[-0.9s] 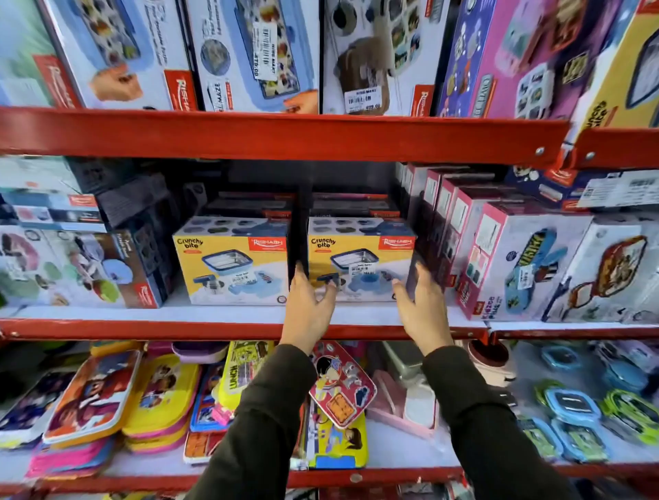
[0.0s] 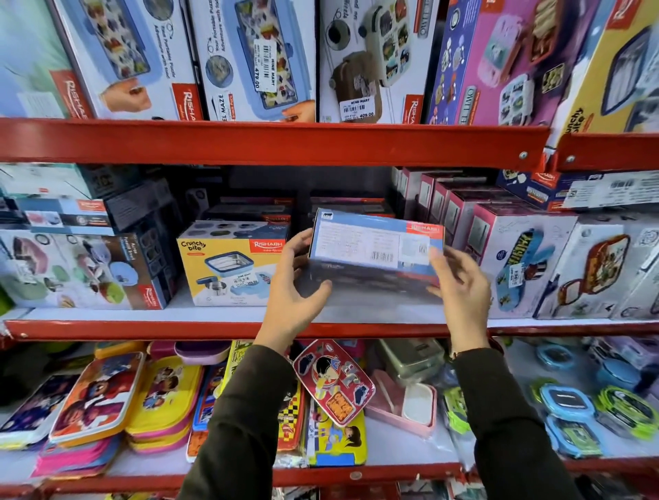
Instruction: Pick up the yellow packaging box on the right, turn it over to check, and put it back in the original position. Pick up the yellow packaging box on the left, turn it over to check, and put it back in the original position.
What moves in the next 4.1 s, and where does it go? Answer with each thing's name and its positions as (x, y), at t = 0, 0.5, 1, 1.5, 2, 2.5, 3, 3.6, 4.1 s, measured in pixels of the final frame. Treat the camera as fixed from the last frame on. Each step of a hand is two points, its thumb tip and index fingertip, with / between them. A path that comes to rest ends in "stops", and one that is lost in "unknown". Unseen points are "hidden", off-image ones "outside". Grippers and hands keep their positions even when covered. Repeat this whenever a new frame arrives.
yellow and black Crunchy Bite box: (375, 254) (363, 258) (358, 259) stops
yellow and black Crunchy Bite box: (233, 264) (233, 264) (233, 264) (233, 264) (232, 265) (221, 251) (227, 259) (232, 258) (220, 276)
left hand: (329, 278)/(313, 236) (316, 274)/(305, 233) (317, 287)/(306, 262) (230, 274)/(200, 247) (210, 311)/(186, 268) (164, 270)/(157, 249) (174, 270)/(176, 236) (166, 249)/(180, 236) (144, 268)/(170, 255)
right hand: (433, 253)/(436, 250) (404, 267)/(417, 250) (399, 291)/(416, 260) (303, 288)/(309, 267) (261, 306)/(287, 272) (261, 268)/(284, 244) (271, 271)/(287, 249) (281, 262)/(292, 248) (283, 275)/(278, 262)

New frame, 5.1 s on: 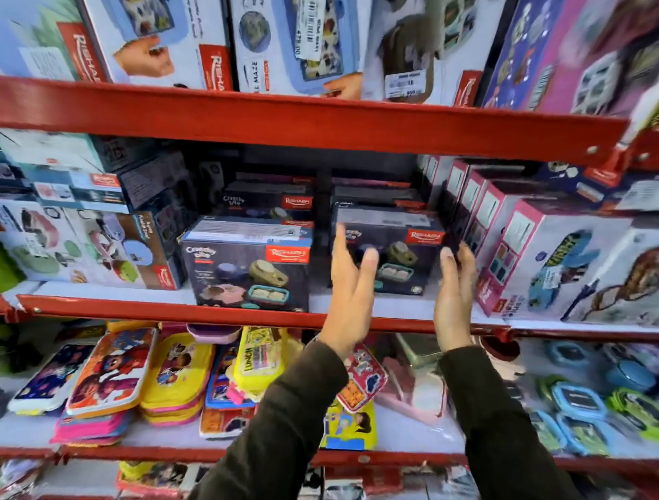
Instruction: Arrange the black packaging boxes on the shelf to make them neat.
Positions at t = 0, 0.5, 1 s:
yellow and black Crunchy Bite box: (389, 250) (401, 259) (405, 276)
left hand: (370, 251)/(340, 223) (340, 247)/(332, 240) (354, 273)/(335, 252)
right hand: (447, 254)/(458, 242) (457, 257)/(447, 248) (460, 280)/(456, 265)

